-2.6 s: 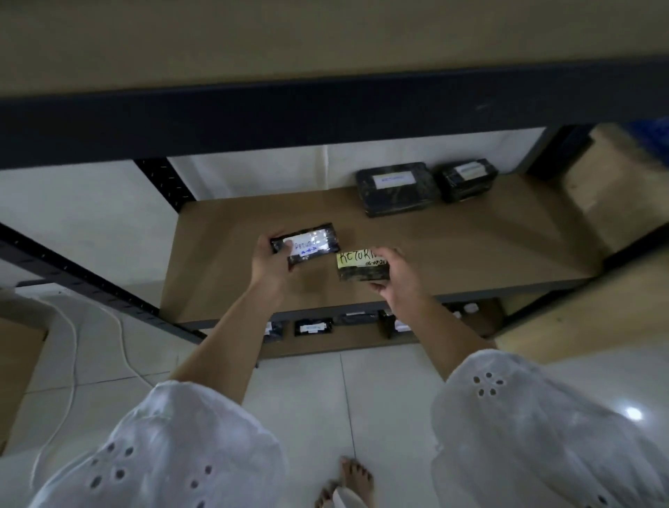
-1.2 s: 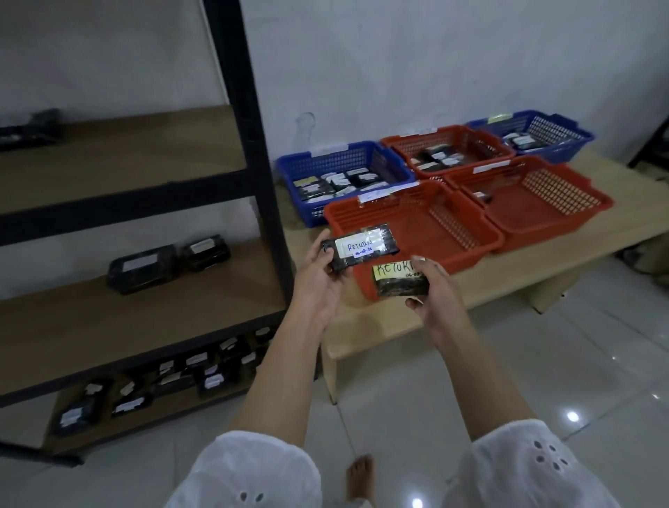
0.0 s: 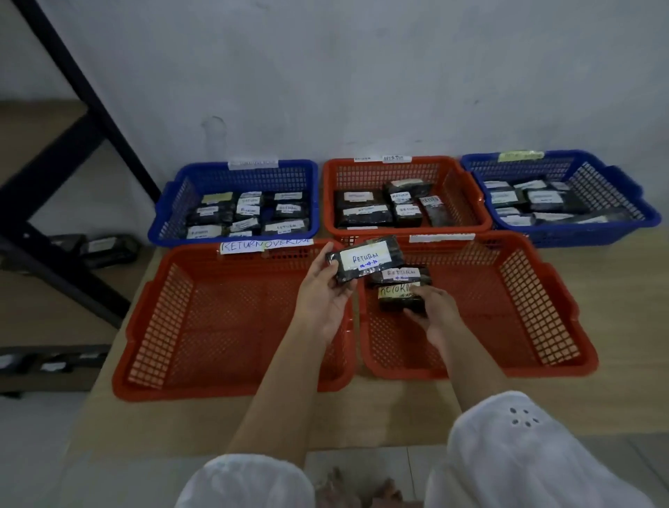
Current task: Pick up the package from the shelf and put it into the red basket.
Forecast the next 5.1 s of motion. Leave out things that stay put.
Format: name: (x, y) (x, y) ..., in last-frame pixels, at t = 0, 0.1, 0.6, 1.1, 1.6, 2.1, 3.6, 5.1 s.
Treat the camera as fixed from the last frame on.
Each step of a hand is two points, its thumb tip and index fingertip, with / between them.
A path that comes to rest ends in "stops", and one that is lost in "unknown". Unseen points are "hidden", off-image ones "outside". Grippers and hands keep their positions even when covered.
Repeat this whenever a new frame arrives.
flat black package with white label: (367, 258) (369, 256) (380, 259) (467, 248) (466, 265) (466, 268) outside hidden
left hand: (337, 265)/(337, 244) (338, 265)/(338, 246) (349, 266)/(349, 251) (397, 257)/(396, 237) (364, 272)/(345, 246) (366, 277)/(350, 249) outside (35, 299)/(39, 277)
right hand: (408, 288)/(413, 287) (402, 293)/(405, 289) (407, 283)/(411, 290) (458, 257)/(454, 255) (456, 279)/(453, 275) (458, 271)/(457, 277) outside (64, 286)/(80, 284)

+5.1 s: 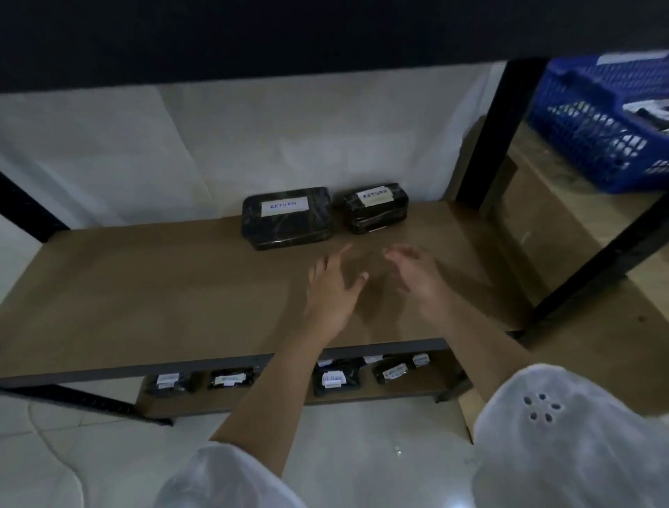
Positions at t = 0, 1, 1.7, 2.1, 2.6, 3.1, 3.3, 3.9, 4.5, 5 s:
thick black box-shaped package: (375, 205) (371, 229) (399, 267) (518, 323) outside (436, 422) (405, 403) (402, 395) (530, 470) hidden
wide black wrapped package: (336, 378) (336, 378) (336, 378) (336, 378) (336, 378) (336, 378) (336, 378) (344, 391) (390, 489) outside
left hand: (367, 270)/(350, 239) (359, 269)/(341, 243) (353, 295)/(329, 264) (433, 399)/(380, 326) outside/(455, 489) (348, 427)/(340, 415) (329, 389)/(324, 392) (346, 404)/(341, 398) (357, 493)/(358, 482) outside
right hand: (382, 250)/(387, 248) (383, 241)/(408, 217) (424, 265)/(414, 263) (572, 319)/(531, 281) outside (451, 415)/(450, 392) (415, 398)/(416, 381) (412, 390)/(412, 375) (549, 456)/(529, 432) outside

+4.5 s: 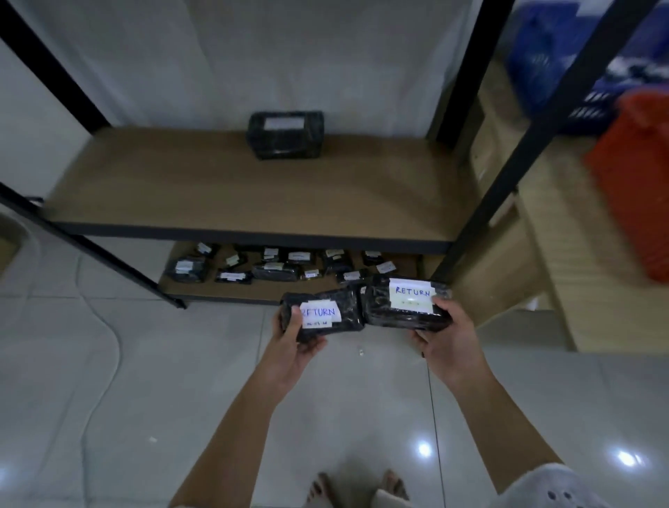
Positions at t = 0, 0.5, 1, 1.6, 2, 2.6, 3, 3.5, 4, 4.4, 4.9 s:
thick black box-shaped package: (408, 301) (643, 259) outside outside outside outside outside stops
wide black wrapped package: (322, 313) (390, 290) outside outside outside outside outside outside outside outside outside
left hand: (298, 307)/(302, 306) (351, 273)/(329, 271) outside outside outside outside outside outside outside outside outside
right hand: (427, 301)/(423, 291) outside/(639, 240) outside outside outside outside outside outside outside outside outside

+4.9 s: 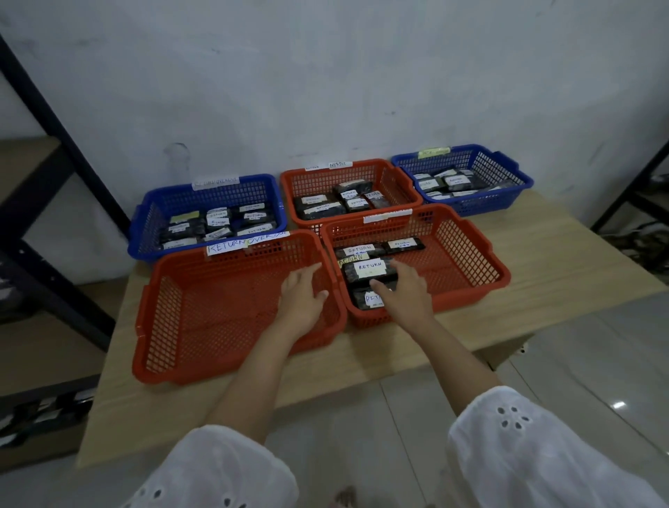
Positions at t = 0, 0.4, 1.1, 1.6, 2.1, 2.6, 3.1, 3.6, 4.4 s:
slim black package with white label: hidden hidden (154, 409) (154, 409) (154, 409) (154, 409) (154, 409) (153, 415) (137, 408)
slim black package with white label: hidden hidden (135, 401) (135, 401) (135, 401) (135, 401) (135, 401) (145, 397) (109, 421)
left hand: (326, 288)/(318, 258) (275, 384)/(262, 327) outside outside outside outside/(1, 416) (123, 415)/(125, 401) (130, 402)/(135, 389) (100, 416)/(104, 414)
right hand: (372, 278)/(389, 260) (311, 350)/(326, 321) outside outside outside (23, 436)/(52, 414) (144, 406)/(158, 388) (146, 419)/(157, 404) (129, 417)/(134, 403)

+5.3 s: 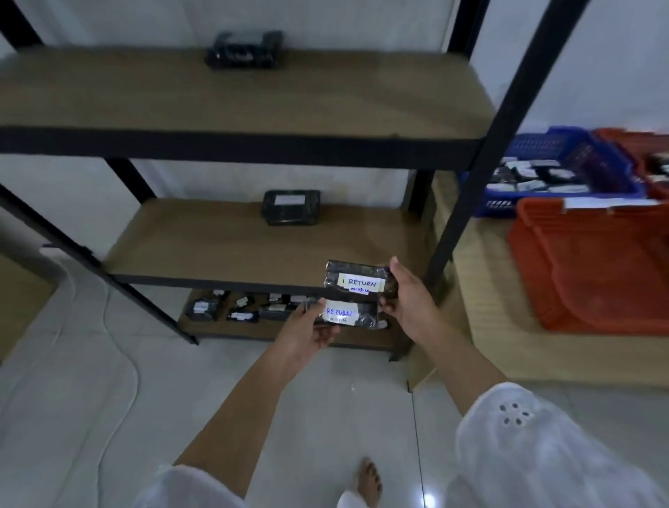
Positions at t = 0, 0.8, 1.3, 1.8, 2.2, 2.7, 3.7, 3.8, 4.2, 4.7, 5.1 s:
slim black package with white label: (361, 281) outside outside outside outside outside outside outside outside stops
slim black package with white label: (346, 313) (663, 326) outside outside outside outside outside outside outside outside outside
left hand: (327, 301)/(330, 305) (624, 304)/(617, 311) outside outside outside outside outside outside outside outside outside
right hand: (388, 259)/(375, 272) outside outside outside outside outside outside outside outside outside outside

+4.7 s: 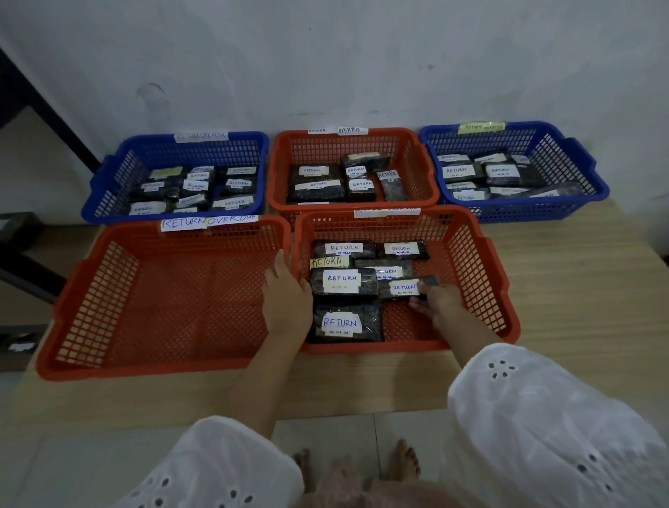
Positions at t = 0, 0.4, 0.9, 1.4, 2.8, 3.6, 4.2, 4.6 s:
left hand: (300, 278)/(274, 249) (302, 278)/(275, 248) (278, 286)/(269, 243) (120, 410)/(104, 336) outside (18, 361)/(18, 344) (6, 344)/(8, 338) (7, 344)/(13, 338)
right hand: (417, 284)/(418, 283) (415, 278)/(444, 290) (356, 248)/(375, 244) (109, 372)/(144, 336) outside (23, 352)/(36, 344) (30, 327)/(33, 321) (32, 331)/(29, 321)

